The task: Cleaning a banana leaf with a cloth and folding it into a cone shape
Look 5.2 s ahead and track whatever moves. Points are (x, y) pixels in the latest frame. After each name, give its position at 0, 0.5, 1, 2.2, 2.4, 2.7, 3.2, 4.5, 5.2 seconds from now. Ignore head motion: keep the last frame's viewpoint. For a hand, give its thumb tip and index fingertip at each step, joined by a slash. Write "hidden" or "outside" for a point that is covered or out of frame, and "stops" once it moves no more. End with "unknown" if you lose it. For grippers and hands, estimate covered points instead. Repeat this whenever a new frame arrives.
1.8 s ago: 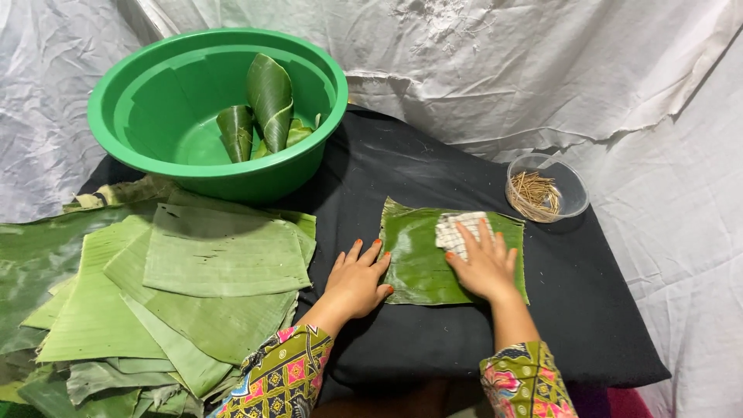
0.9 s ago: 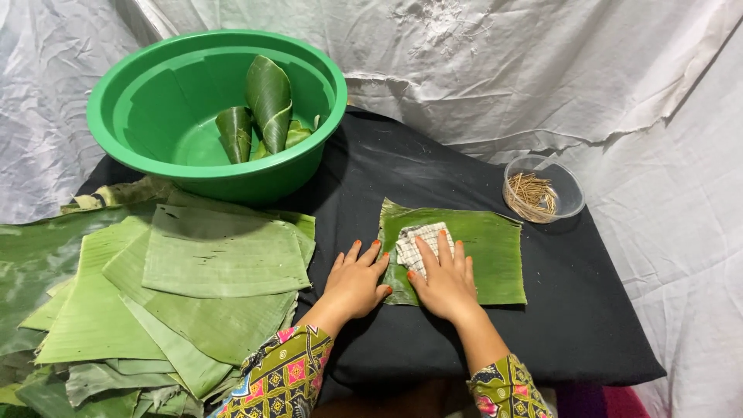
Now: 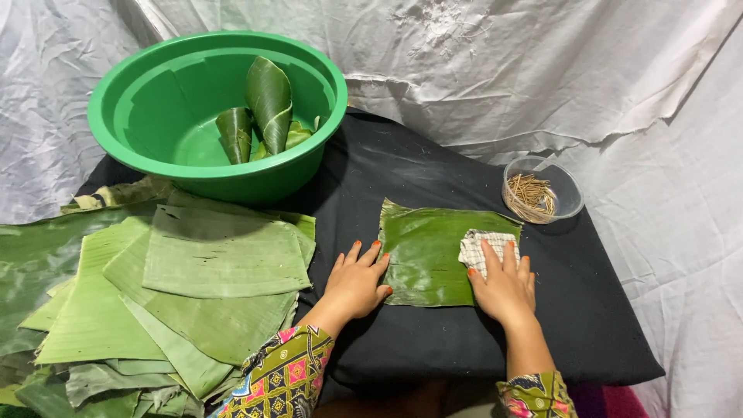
white checkered cloth: (488, 252) (424, 249) (464, 257) (423, 248) (428, 248) (476, 244) (471, 240) (477, 233) (415, 240)
right hand: (472, 271)/(486, 245) (412, 270)/(420, 241) (454, 278)/(462, 249) (414, 275)/(419, 244) (421, 273)/(426, 242) (464, 264)/(474, 236) (452, 256)/(469, 232) (465, 249)/(476, 224) (404, 265)/(410, 234)

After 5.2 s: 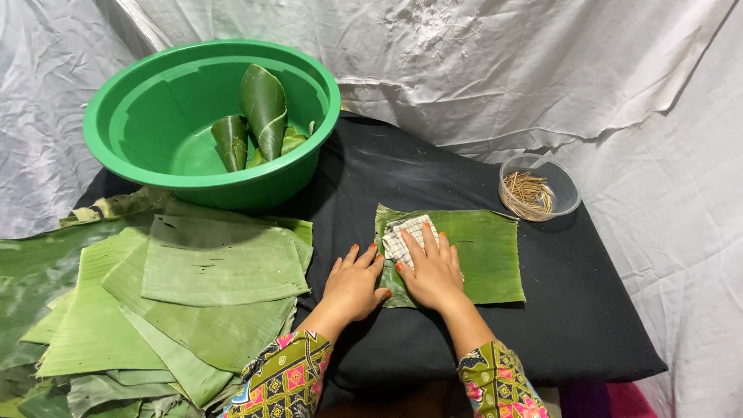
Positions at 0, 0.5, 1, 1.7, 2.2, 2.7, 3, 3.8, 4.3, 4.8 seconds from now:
white checkered cloth: (411, 239) (462, 251) (464, 251) (416, 254) (489, 258) (455, 247) (413, 250) (481, 250) (455, 236) (410, 234)
right hand: (400, 265)/(406, 234) (451, 272)/(458, 243) (449, 273)/(461, 243) (409, 283)/(412, 251) (477, 281)/(487, 252) (437, 267)/(451, 239) (402, 272)/(407, 244) (470, 272)/(478, 243) (434, 255)/(450, 226) (405, 257)/(400, 230)

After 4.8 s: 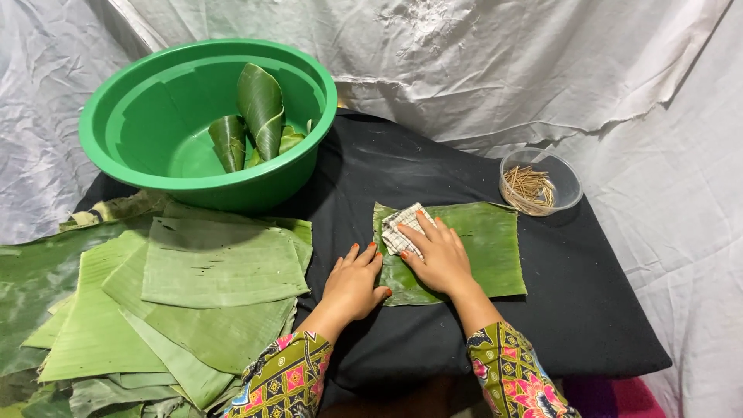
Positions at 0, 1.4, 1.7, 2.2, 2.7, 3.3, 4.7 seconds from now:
white checkered cloth: (409, 231) (468, 247) (516, 252) (582, 263) (582, 265) (588, 277) (588, 277)
glossy green banana leaf piece: (455, 253) (455, 253) (455, 253) (455, 253) (455, 253) (455, 253) (468, 266)
left hand: (385, 290)/(377, 257) (382, 291)/(377, 257) (382, 292)/(376, 257) (383, 295)/(377, 258) (382, 297)/(383, 258) (388, 316)/(395, 283) (387, 277)/(393, 265)
right hand: (404, 254)/(399, 227) (459, 270)/(462, 243) (507, 273)/(512, 246) (572, 282)/(578, 256) (572, 285)/(585, 263) (518, 318)/(525, 291) (554, 299)/(556, 285)

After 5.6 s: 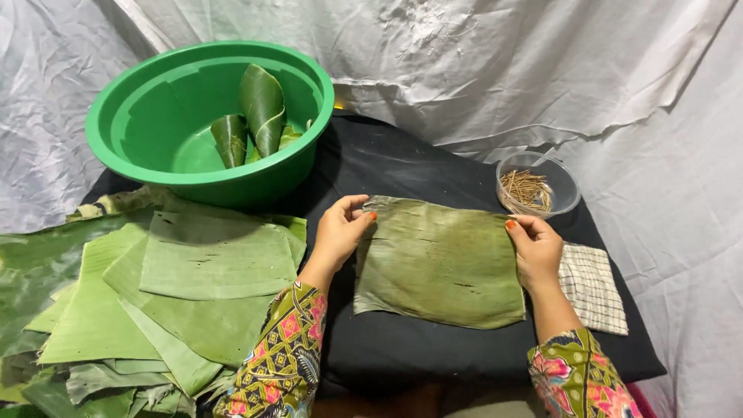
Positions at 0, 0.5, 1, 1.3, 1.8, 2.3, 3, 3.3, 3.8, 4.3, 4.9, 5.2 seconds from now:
glossy green banana leaf piece: (440, 261) (439, 260) (435, 257) (435, 256) (433, 250) (432, 250) (426, 255) (426, 255) (423, 253) (429, 253) (431, 254) (434, 255)
left hand: (373, 220)/(370, 204) (378, 239)/(369, 210) (367, 232)/(362, 207) (369, 246)/(361, 217) (363, 248)/(353, 218) (381, 235)/(337, 210) (378, 238)/(362, 216) (374, 241)/(371, 232) (369, 244)/(368, 240) (378, 241)/(377, 224) (387, 247)/(391, 226) (398, 255)/(406, 234)
right hand: (507, 224)/(509, 219) (495, 225)/(497, 221) (492, 235)/(493, 225) (495, 235)/(496, 226) (501, 234)/(498, 223) (496, 242)/(496, 236) (490, 257)/(482, 252) (488, 257)/(481, 252) (486, 263)/(478, 261) (479, 265)/(475, 263) stops

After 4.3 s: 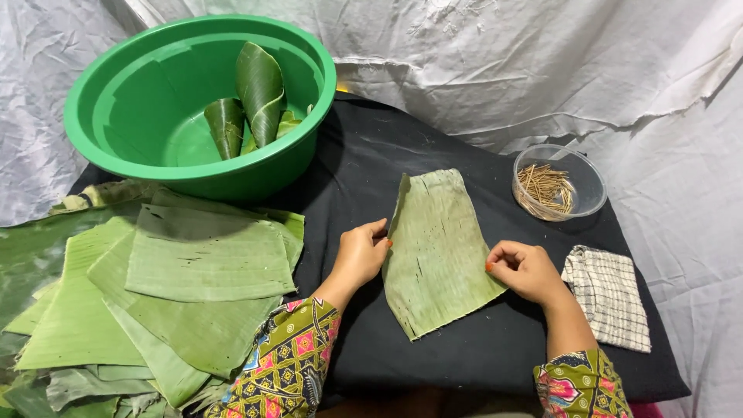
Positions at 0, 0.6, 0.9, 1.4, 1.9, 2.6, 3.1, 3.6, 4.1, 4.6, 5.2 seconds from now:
glossy green banana leaf piece: (439, 254) (442, 256) (445, 257) (451, 258) (450, 262) (455, 260) (456, 256) (458, 244) (451, 249) (450, 247) (444, 251)
left hand: (384, 243)/(383, 223) (394, 250)/(399, 226) (405, 260)/(415, 236) (409, 265)/(421, 242) (412, 274)/(424, 250) (426, 339)/(450, 283) (426, 313)/(437, 291) (410, 273)/(424, 271) (403, 261)/(408, 262) (407, 261)/(409, 259) (408, 253)/(405, 257)
right hand: (494, 270)/(490, 268) (493, 271)/(486, 266) (493, 274)/(486, 269) (506, 243)/(500, 221) (478, 257)/(478, 239) (480, 258)/(474, 245) (479, 264)/(473, 249) (530, 232)/(476, 245) (484, 256)/(483, 258) (486, 248)/(485, 250) (478, 255)/(484, 229)

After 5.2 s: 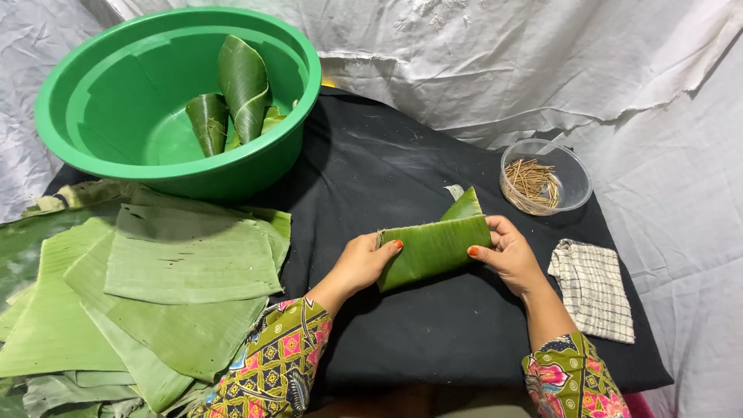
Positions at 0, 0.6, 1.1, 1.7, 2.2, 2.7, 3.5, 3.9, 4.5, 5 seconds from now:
glossy green banana leaf piece: (435, 246) (438, 248) (442, 248) (452, 242) (460, 244) (457, 249) (453, 245) (447, 228) (451, 244) (448, 252)
left hand: (399, 249)/(397, 253) (399, 246)/(399, 248) (402, 247)/(392, 251) (432, 289)/(425, 235) (433, 278)/(435, 229) (433, 289)/(431, 251) (437, 282)/(433, 271) (432, 264)/(431, 257) (420, 251)/(433, 270) (408, 266)/(423, 264)
right hand: (469, 250)/(475, 223) (474, 236)/(470, 236) (483, 233)/(470, 240) (487, 233)/(474, 235) (490, 242)/(476, 243) (489, 245)/(475, 245) (495, 238)/(481, 242) (473, 268)/(507, 208) (463, 266)/(472, 252) (461, 264)/(469, 254)

